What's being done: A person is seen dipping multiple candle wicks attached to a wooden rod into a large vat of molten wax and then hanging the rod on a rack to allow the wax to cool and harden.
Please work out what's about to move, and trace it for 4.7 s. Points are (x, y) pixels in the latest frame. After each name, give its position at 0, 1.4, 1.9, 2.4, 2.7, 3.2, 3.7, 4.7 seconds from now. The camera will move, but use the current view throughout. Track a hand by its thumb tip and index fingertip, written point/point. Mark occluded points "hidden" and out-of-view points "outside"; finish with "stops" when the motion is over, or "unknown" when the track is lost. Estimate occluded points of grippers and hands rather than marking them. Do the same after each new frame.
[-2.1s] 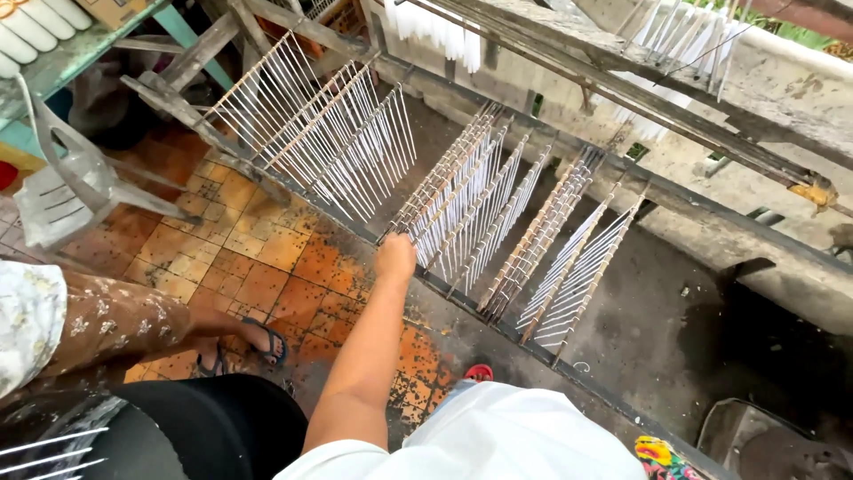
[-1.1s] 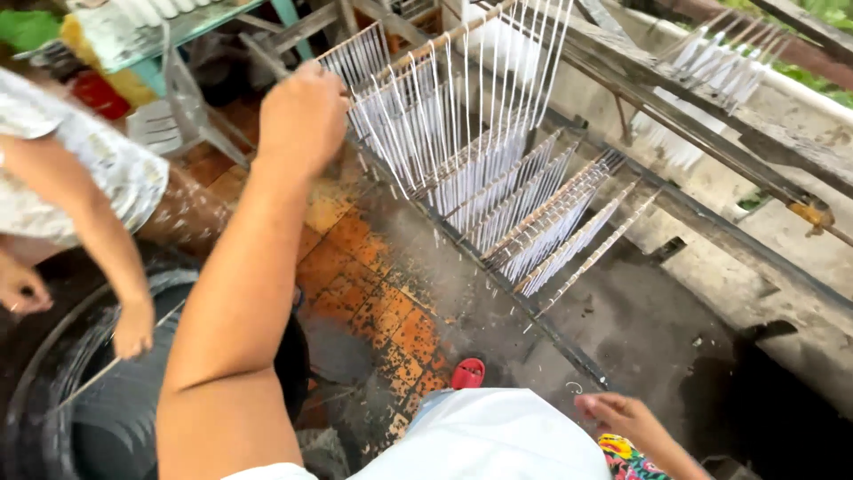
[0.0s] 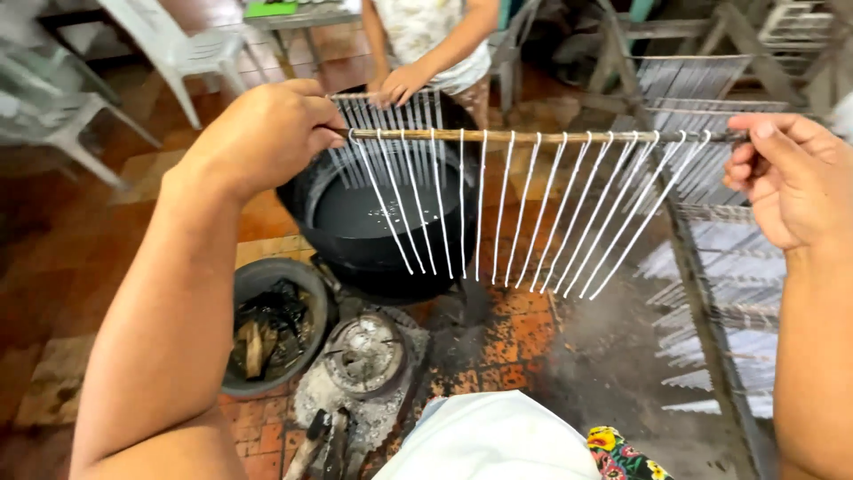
wooden rod with white candle wicks: (513, 136) (469, 113) (405, 83) (354, 58) (384, 143) (390, 187) (394, 201) (388, 191)
left hand: (338, 136)/(339, 133) (401, 126)/(390, 130) unknown
right hand: (756, 123)/(736, 126) (638, 60)/(622, 77) (606, 181)/(587, 172) (552, 212)/(546, 200) (495, 178)/(489, 176) (458, 195)/(457, 188) (465, 200)/(462, 191) (465, 195)/(463, 192)

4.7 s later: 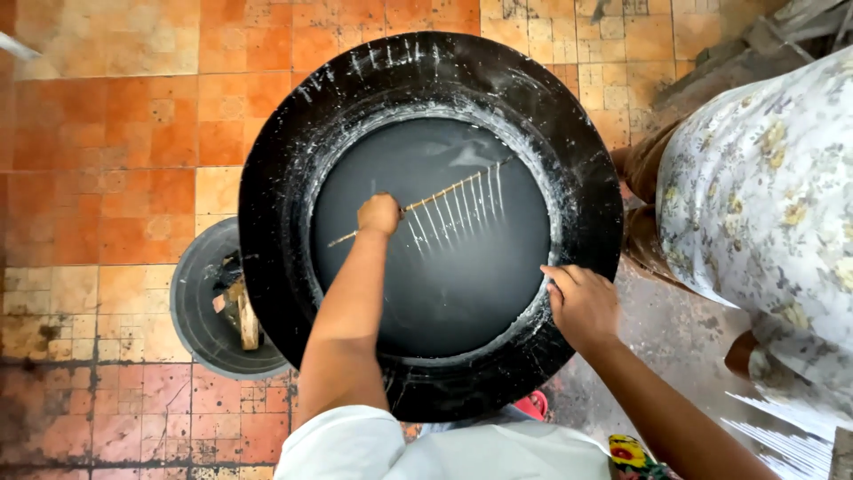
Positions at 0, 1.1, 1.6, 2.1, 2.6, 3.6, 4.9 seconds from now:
wooden rod with white candle wicks: (421, 203) (312, 59) (319, 79) (438, 265) (428, 211) (423, 210) (404, 290)
left hand: (394, 207)/(390, 210) (157, 129)/(175, 130) (184, 145)/(167, 161) (378, 293)/(371, 285) (394, 227)/(394, 227) (400, 223)/(399, 223) (316, 299)/(310, 291)
right hand: (548, 285)/(544, 272) (534, 280)/(530, 266) (549, 281)/(526, 264) (547, 283)/(541, 294) (551, 301)/(546, 313) (562, 302)/(556, 315) (709, 266)/(701, 213)

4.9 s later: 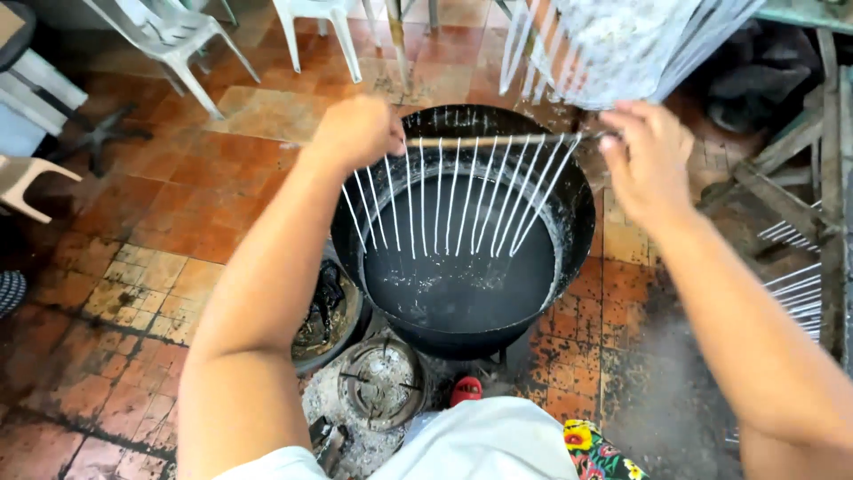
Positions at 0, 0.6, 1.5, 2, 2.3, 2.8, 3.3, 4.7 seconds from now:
wooden rod with white candle wicks: (450, 143) (460, 81) (460, 66) (466, 65) (470, 67) (475, 78) (476, 77) (462, 85)
left hand: (403, 148)/(400, 147) (380, 96)/(377, 87) (428, 68)/(428, 73) (474, 64)/(463, 71) (465, 73)/(458, 85) (511, 76)/(502, 83) (542, 76)/(524, 81) (550, 25)/(546, 51)
right hand: (607, 140)/(604, 116) (678, 51)/(679, 85) (714, 17)/(705, 68) (723, 20)/(712, 71) (726, 20)/(717, 76) (719, 30)/(713, 79) (720, 34)/(707, 79) (706, 40)/(704, 87)

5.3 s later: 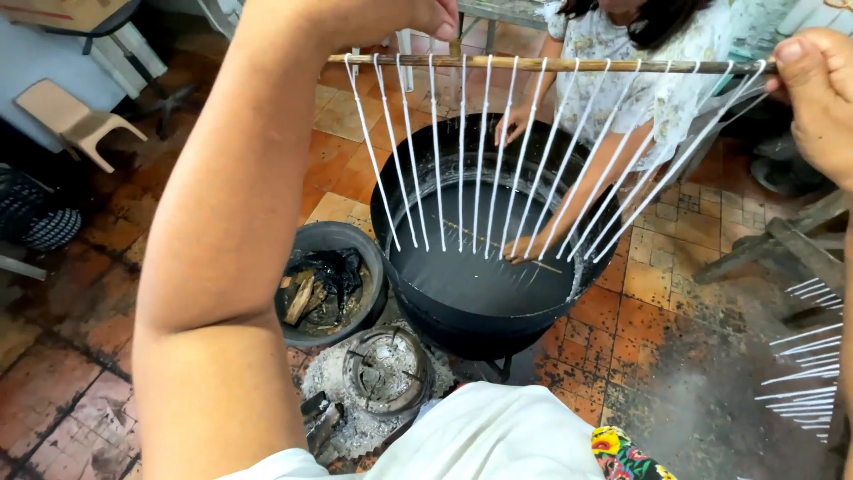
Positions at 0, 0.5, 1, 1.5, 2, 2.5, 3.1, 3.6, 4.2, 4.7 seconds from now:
wooden rod with white candle wicks: (533, 64) (552, 61) (552, 55) (548, 54) stops
left hand: (445, 20)/(442, 31) (390, 54)/(396, 58) (419, 50)/(423, 53) (431, 51)/(433, 50) (436, 48)/(440, 53) (479, 36)/(475, 42) (470, 50)/(469, 53) (504, 61)/(495, 75) (497, 62)/(493, 64) (518, 64)/(510, 71)
right hand: (791, 42)/(776, 66) (823, 37)/(803, 55) (825, 38)/(808, 51) (820, 34)/(805, 47) (827, 34)/(808, 48) (826, 35)/(811, 44) (831, 33)/(807, 54) (818, 33)/(805, 44) (811, 27)/(794, 46) (816, 34)/(803, 41)

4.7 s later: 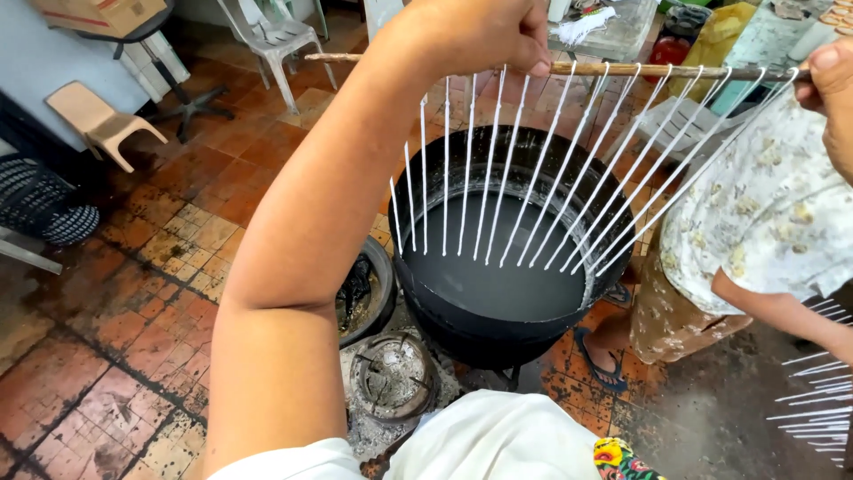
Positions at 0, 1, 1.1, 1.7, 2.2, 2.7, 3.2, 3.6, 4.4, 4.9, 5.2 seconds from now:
wooden rod with white candle wicks: (562, 68) (556, 66) (553, 67) (556, 69) (557, 70) (558, 73) (559, 79) (552, 96) (507, 251) (498, 269) (496, 272)
left hand: (541, 72)/(533, 78) (603, 64)/(578, 74) (615, 68)/(590, 75) (622, 70)/(586, 75) (643, 75)/(605, 79) (663, 79)/(635, 80) (622, 57)/(609, 65) (476, 105)/(474, 97) (478, 253)/(477, 251) (476, 260)/(473, 263) (475, 262)/(473, 266)
right hand: (825, 52)/(813, 60) (818, 47)/(795, 70) (814, 47)/(794, 66) (814, 53)/(794, 76) (816, 49)/(794, 83) (814, 52)/(794, 89) (803, 59)/(787, 93) (753, 88)/(739, 113) (585, 273)/(599, 253) (567, 307)/(563, 296) (573, 313)/(563, 301)

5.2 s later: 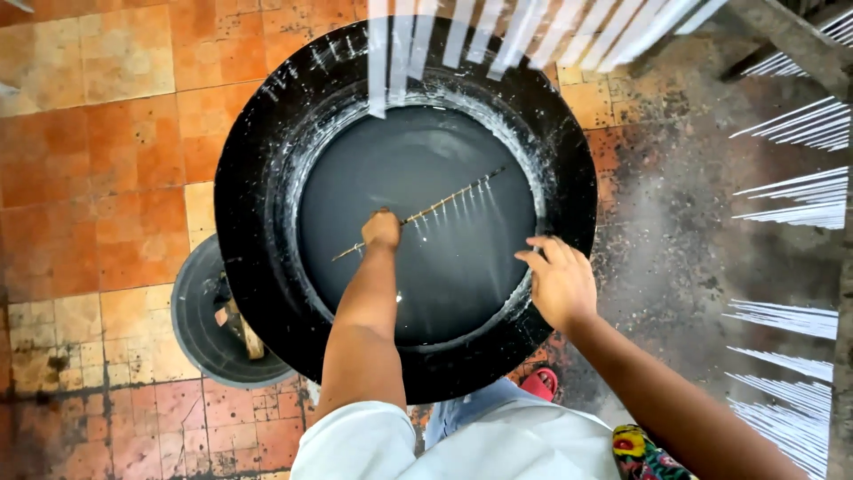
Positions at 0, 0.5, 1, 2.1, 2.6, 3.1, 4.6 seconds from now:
wooden rod with white candle wicks: (420, 215) (424, 228) (416, 242) (343, 209) (366, 308) (383, 303) (417, 231)
left hand: (390, 220)/(390, 221) (391, 235)/(393, 239) (371, 247)/(366, 243) unknown
right hand: (535, 269)/(518, 259) (537, 263)/(523, 254) (573, 213)/(581, 207) (803, 114)/(809, 82) (821, 148)/(819, 109) (808, 145)/(816, 107) (510, 283)/(508, 280)

